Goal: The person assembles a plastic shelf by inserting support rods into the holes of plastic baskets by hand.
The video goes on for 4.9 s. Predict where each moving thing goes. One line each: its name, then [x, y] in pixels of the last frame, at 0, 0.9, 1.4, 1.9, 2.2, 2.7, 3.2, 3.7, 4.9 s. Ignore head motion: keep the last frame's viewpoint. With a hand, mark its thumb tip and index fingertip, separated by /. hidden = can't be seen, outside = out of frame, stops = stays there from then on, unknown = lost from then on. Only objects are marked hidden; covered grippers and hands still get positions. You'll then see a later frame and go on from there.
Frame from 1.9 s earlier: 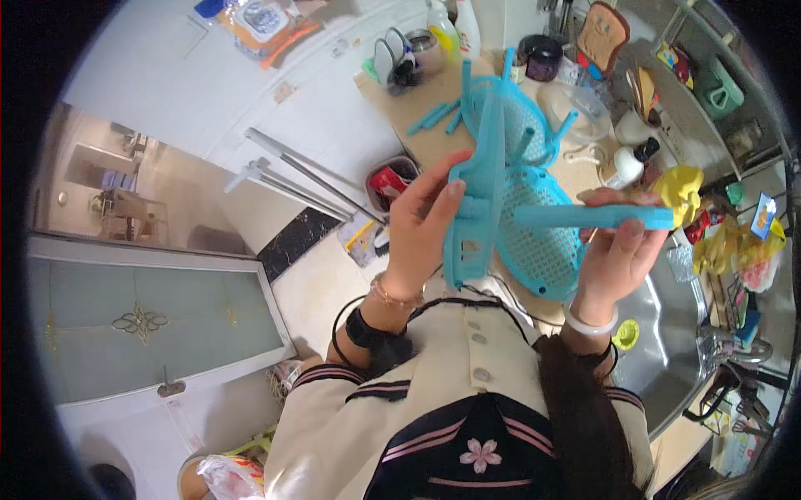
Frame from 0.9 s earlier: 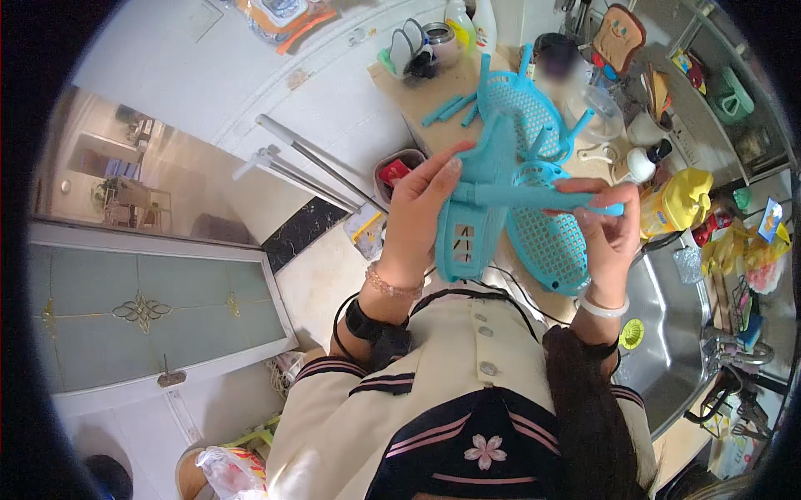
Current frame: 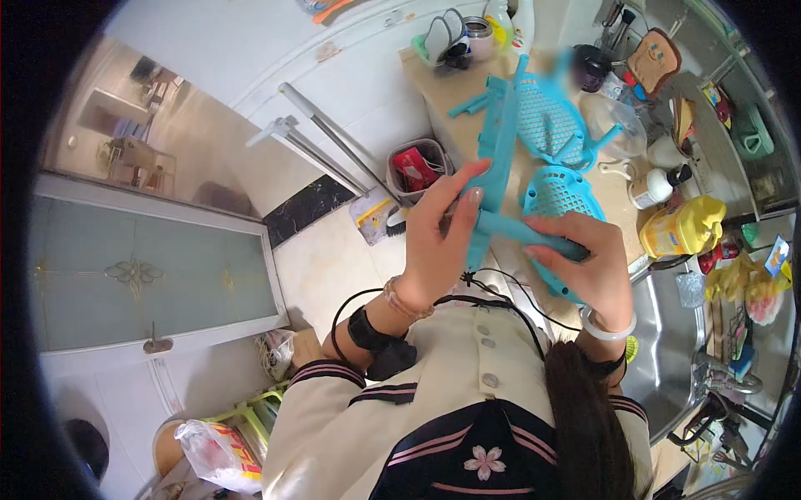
blue oval plastic basket: [493, 169] [350, 188] [313, 148] [311, 130] [306, 125] [295, 144] [305, 149] [302, 140] [334, 134]
blue plastic support rod: [532, 235] [358, 201] [289, 163] [251, 156] [251, 159] [250, 184] [247, 211] [252, 232] [306, 241]
blue plastic support rod: [478, 106] [476, 97] [499, 108] [481, 117] outside [94, 177] [394, 31] [390, 35] [431, 62]
left hand: [474, 193]/[479, 168] [336, 215]/[335, 178] [279, 169]/[278, 141] [250, 153]/[273, 135] [244, 153]/[270, 126] [242, 188]/[253, 154] [238, 192]/[253, 159] [249, 198]/[250, 156] [288, 169]/[312, 140]
right hand: [535, 252]/[537, 227] [466, 111]/[475, 103] [493, 117]/[507, 128] [477, 118]/[485, 126] [328, 8]/[344, 8] [162, 324]/[176, 245] [286, 40]/[288, 8] [341, 48]/[350, 30] [355, 55]/[345, 47]

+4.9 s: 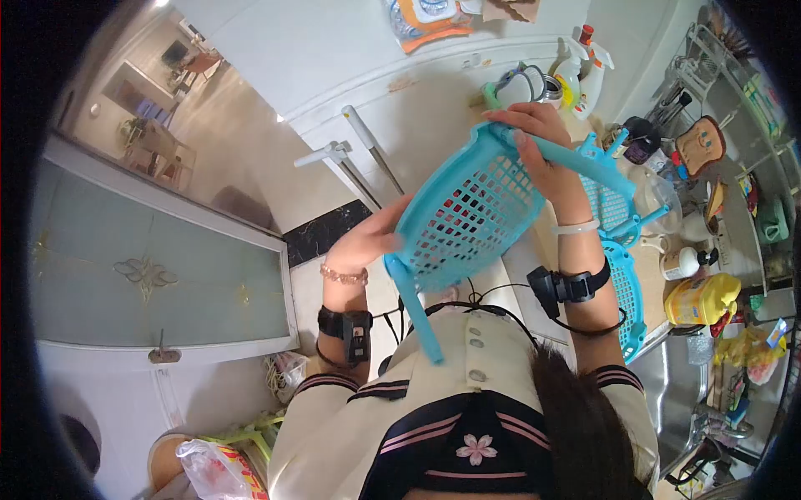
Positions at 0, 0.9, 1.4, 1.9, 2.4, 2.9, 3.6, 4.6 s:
blue oval plastic basket: [471, 210] [508, 134] [506, 103] [476, 143] [438, 137] [394, 189] [421, 176] [460, 203]
blue plastic support rod: [417, 315] [496, 245] [519, 196] [516, 242] [488, 226] [453, 248] [451, 222] [497, 229]
blue plastic support rod: [573, 160] [565, 183] [575, 169] [544, 154] [509, 142] [404, 198] [456, 194] [496, 268]
blue plastic support rod: [541, 162] [541, 162] [541, 162] [541, 162] [541, 164] [541, 165] [546, 158] [531, 190]
left hand: [408, 235]/[424, 200] [507, 144]/[491, 97] [496, 162]/[462, 102] [479, 161]/[441, 117] [433, 151]/[399, 110] [356, 204]/[358, 175] [410, 168]/[412, 163] [456, 236]/[443, 185]
right hand: [515, 134]/[500, 116] [528, 156]/[555, 145] [543, 161]/[560, 147] [628, 152]/[615, 141] [580, 126]/[560, 102] [539, 159]/[551, 161] [533, 157]/[537, 151] [527, 194]/[533, 184]

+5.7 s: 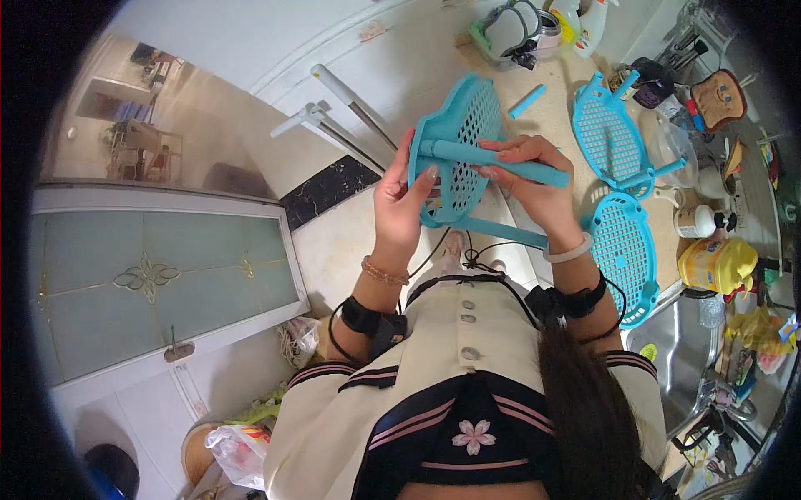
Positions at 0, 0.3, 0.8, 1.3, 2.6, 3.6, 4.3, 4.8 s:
blue oval plastic basket: [456, 150] [416, 138] [429, 148] [396, 157] [417, 126] [435, 156] [437, 143] [431, 147]
blue plastic support rod: [467, 134] [463, 120] [470, 134] [417, 125] [476, 80] [497, 109] [515, 111] [504, 102]
blue plastic support rod: [503, 231] [473, 198] [470, 210] [454, 169] [456, 177] [462, 209] [474, 188] [482, 194]
blue plastic support rod: [498, 160] [471, 139] [449, 154] [431, 143] [455, 214] [459, 253] [458, 238] [461, 242]
blue plastic support rod: [527, 101] [527, 101] [527, 101] [521, 98] [479, 122] [500, 156] [487, 170] [478, 153]
left hand: [432, 168]/[411, 131] [413, 156]/[393, 126] [390, 134]/[417, 143] [388, 151]/[396, 148] [415, 184]/[408, 169] [452, 214]/[433, 170] [447, 176]/[416, 124] [435, 161]/[404, 123]
right hand: [489, 172]/[498, 159] [495, 158]/[490, 125] [450, 162]/[472, 153] [520, 80]/[535, 92] [488, 130]/[495, 124] [514, 178]/[514, 154] [499, 188]/[505, 166] [503, 151]/[512, 136]

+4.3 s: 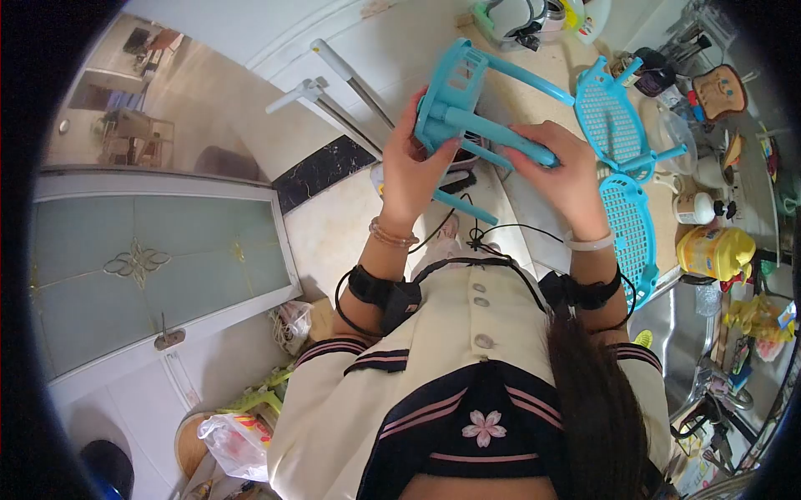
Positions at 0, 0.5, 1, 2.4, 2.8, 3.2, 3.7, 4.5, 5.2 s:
blue oval plastic basket: [448, 106] [440, 112] [422, 103] [678, 265] [700, 362] [683, 290] [670, 250] stops
blue plastic support rod: [529, 79] [516, 71] [492, 80] hidden hidden hidden hidden hidden hidden
blue plastic support rod: [486, 154] [492, 161] [447, 146] hidden hidden hidden hidden hidden hidden
blue plastic support rod: [466, 207] [467, 211] [425, 193] hidden hidden hidden hidden hidden hidden
blue plastic support rod: [501, 135] [489, 120] [471, 131] hidden hidden hidden hidden hidden hidden
left hand: [458, 140]/[427, 88] [444, 126]/[412, 88] [426, 130]/[402, 84] [639, 362]/[667, 386] [604, 204]/[607, 178] [593, 208]/[592, 194] [645, 177]/[649, 177] [641, 175]/[648, 176] [650, 188]/[646, 188]
right hand: [513, 153]/[519, 131] [518, 114]/[528, 101] [734, 322]/[741, 255] [688, 360]/[697, 353] [674, 427]/[681, 422] [687, 365]/[695, 361] [686, 318]/[695, 312] stops

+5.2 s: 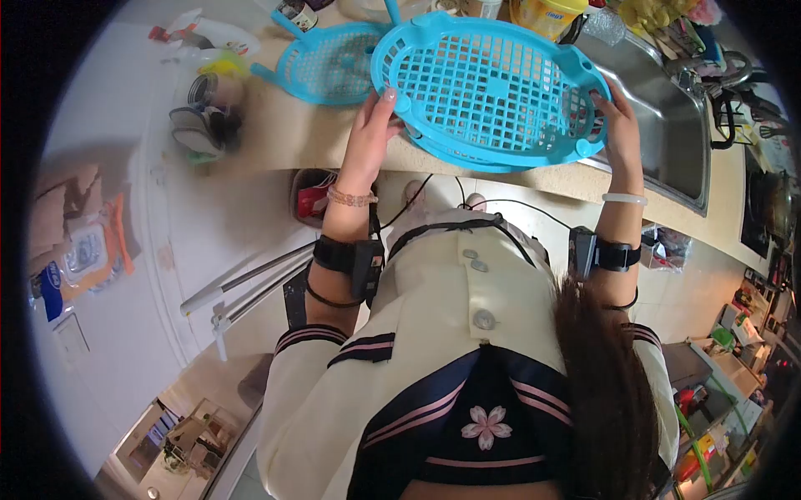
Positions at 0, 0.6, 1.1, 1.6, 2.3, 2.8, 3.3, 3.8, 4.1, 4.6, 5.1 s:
blue oval plastic basket: [492, 91] [493, 92] [493, 96] [489, 93] [492, 87] [472, 88] [461, 76] [454, 73] [462, 75] [474, 79] [474, 84]
blue oval plastic basket: [473, 132] [473, 132] [473, 132] [473, 132] [473, 132] [453, 123] [454, 117] [463, 116] [464, 115] [462, 115] [477, 124]
left hand: [388, 90]/[397, 83] [391, 97]/[400, 88] [391, 101]/[398, 91] [386, 97]/[394, 88] [378, 107]/[378, 96] [405, 134]/[404, 129] [411, 135]/[412, 129] [412, 135]/[413, 126] [415, 134]/[416, 126] [416, 134]/[420, 127] [348, 98]/[347, 84]
right hand: [594, 94]/[592, 73] [598, 93]/[597, 73] [595, 94]/[594, 74] [592, 88]/[591, 69] [588, 90]/[592, 71] [385, 117]/[364, 67] [384, 103]/[359, 84] [389, 97]/[361, 81] [393, 103]/[361, 87] [394, 112]/[360, 89] [551, 14]/[552, 2]

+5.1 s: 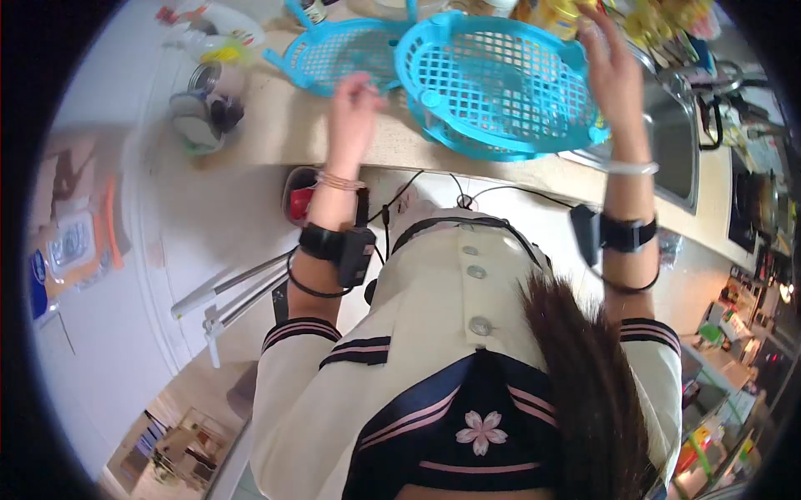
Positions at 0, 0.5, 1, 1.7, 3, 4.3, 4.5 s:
left hand: [369, 88]/[367, 75] [458, 43]/[438, 11] [505, 186]/[521, 175] [536, 161]/[535, 140] [469, 66]/[477, 26] [541, 182]/[556, 157] [537, 178]/[553, 156]
right hand: [581, 25]/[579, 14] [586, 62]/[587, 49] [574, 153]/[577, 136] [559, 153]/[559, 138] [600, 104]/[597, 82] [565, 138]/[571, 121] [563, 129]/[568, 115]

